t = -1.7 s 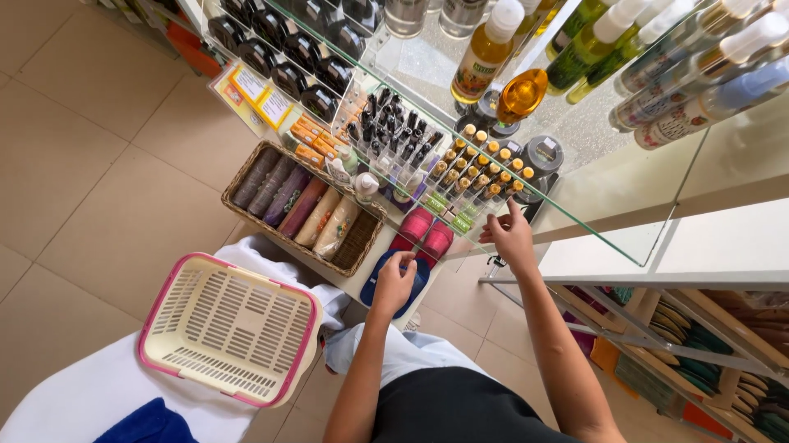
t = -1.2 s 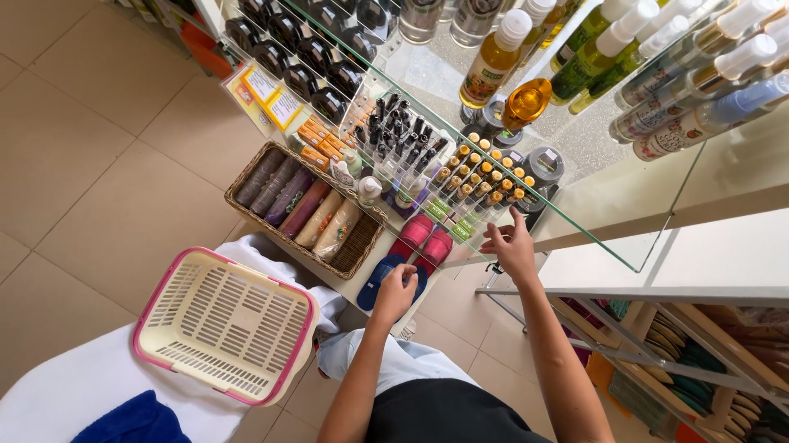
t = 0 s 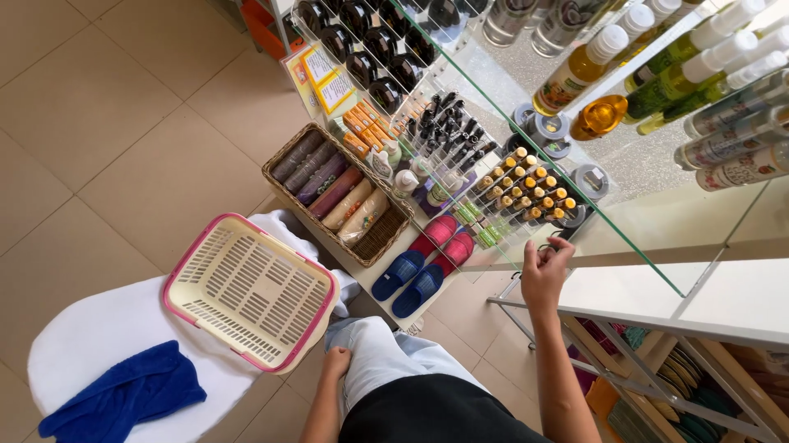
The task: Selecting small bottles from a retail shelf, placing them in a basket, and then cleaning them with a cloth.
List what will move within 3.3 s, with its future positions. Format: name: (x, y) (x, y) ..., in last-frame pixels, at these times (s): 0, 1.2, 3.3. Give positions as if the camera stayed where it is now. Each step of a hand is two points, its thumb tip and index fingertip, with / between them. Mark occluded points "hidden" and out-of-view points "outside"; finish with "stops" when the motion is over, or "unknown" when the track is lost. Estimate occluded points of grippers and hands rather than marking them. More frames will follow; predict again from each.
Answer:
left hand: (350, 348)/(349, 350) (264, 344)/(274, 354) unknown
right hand: (524, 244)/(541, 242) (395, 122)/(388, 116) (386, 331)/(384, 330)

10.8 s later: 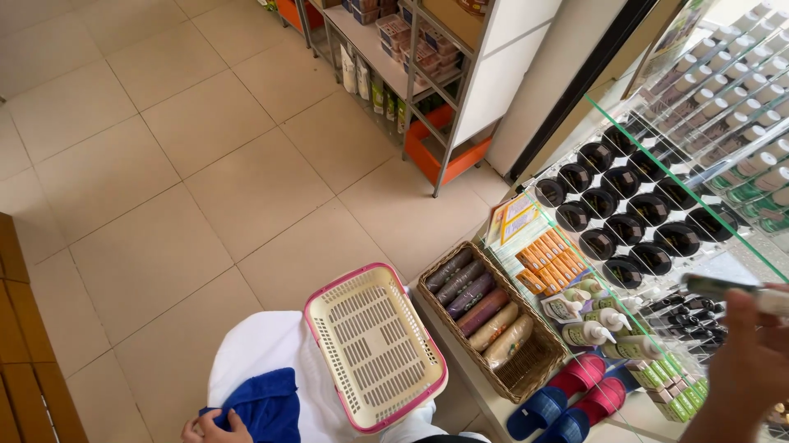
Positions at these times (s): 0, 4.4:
blue cloth: (261, 406) (243, 294)
left hand: (228, 413)/(215, 418) (232, 252)/(216, 265)

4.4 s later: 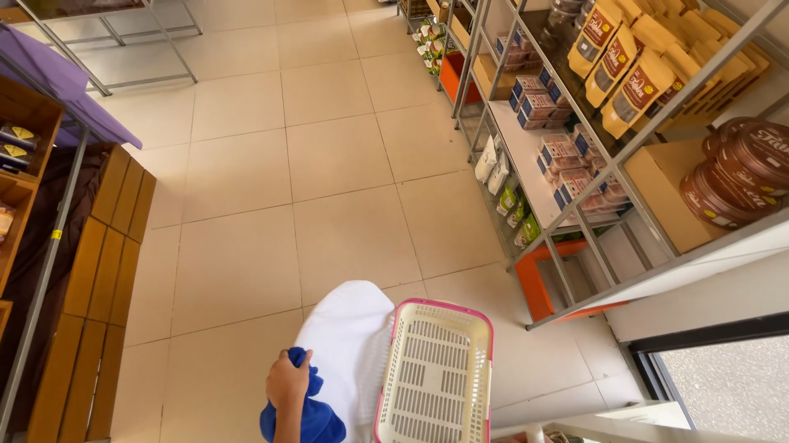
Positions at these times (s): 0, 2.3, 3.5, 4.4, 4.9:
blue cloth: (303, 404) outside outside outside outside
left hand: (310, 352)/(291, 356) outside outside outside outside

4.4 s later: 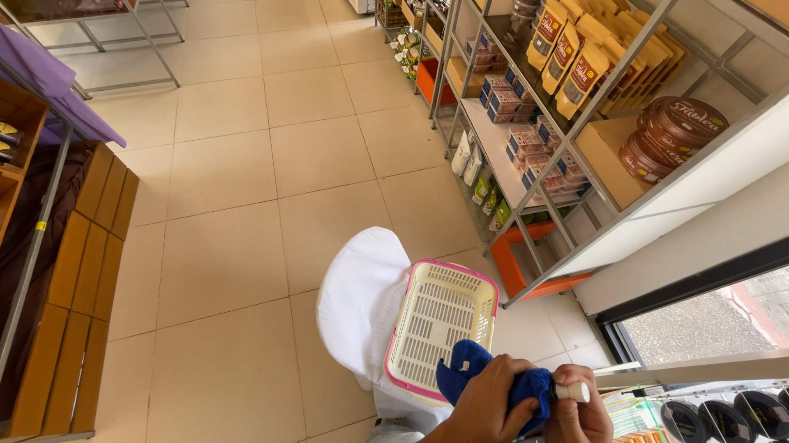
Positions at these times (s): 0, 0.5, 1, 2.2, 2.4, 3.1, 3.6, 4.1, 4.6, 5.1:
blue cloth: (491, 384) (492, 384) (490, 390) (468, 377) (470, 373) (463, 346) (501, 365) (525, 404) outside (508, 442)
small green bottle with white cap: (561, 393) (568, 392) (555, 373) (514, 333) (509, 332) (513, 323) (546, 348) (587, 405) (542, 397) (559, 393)
left hand: (537, 405)/(530, 369) (538, 402)/(534, 370) (521, 383)/(519, 368) (492, 353)/(493, 333) (481, 347)/(493, 326) (482, 336)/(490, 312) (512, 362)/(520, 338) (552, 420)/(556, 387) (511, 403)/(523, 405) (532, 406)/(535, 407)
right hand: (571, 394)/(560, 379) (576, 395)/(567, 379) (568, 378)/(560, 357) (535, 332)/(528, 305) (534, 327)/(522, 305) (542, 325)/(529, 308) (561, 357)/(558, 331) (612, 406)/(577, 394) (554, 399)/(533, 387) (567, 399)/(555, 374)

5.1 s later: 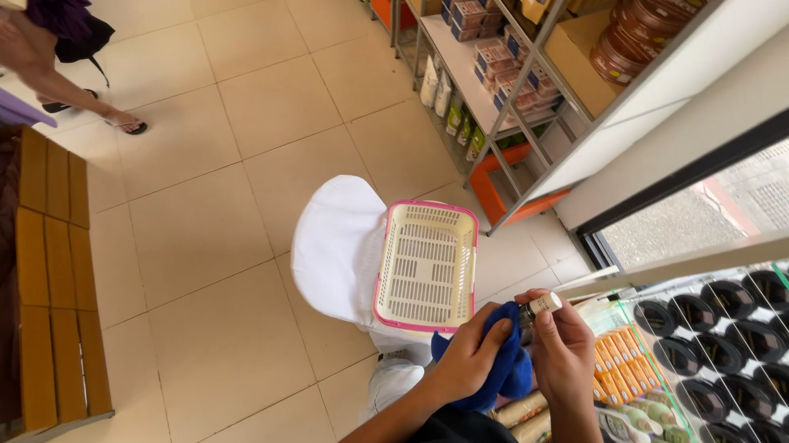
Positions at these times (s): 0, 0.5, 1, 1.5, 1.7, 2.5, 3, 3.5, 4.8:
blue cloth: (488, 359) (497, 330) (575, 399) outside outside (587, 425) (578, 419) (575, 416) (610, 402)
small green bottle with white cap: (536, 309) (569, 320) (660, 408) outside outside outside outside outside outside
left hand: (509, 324)/(513, 325) (543, 342)/(542, 316) (612, 419)/(609, 405) outside outside (608, 407)/(606, 406) (599, 395)/(596, 397) (597, 393)/(594, 393) (597, 351)/(615, 357)
right hand: (544, 313)/(532, 292) (578, 331)/(578, 310) (654, 413)/(651, 390) outside outside outside outside outside outside

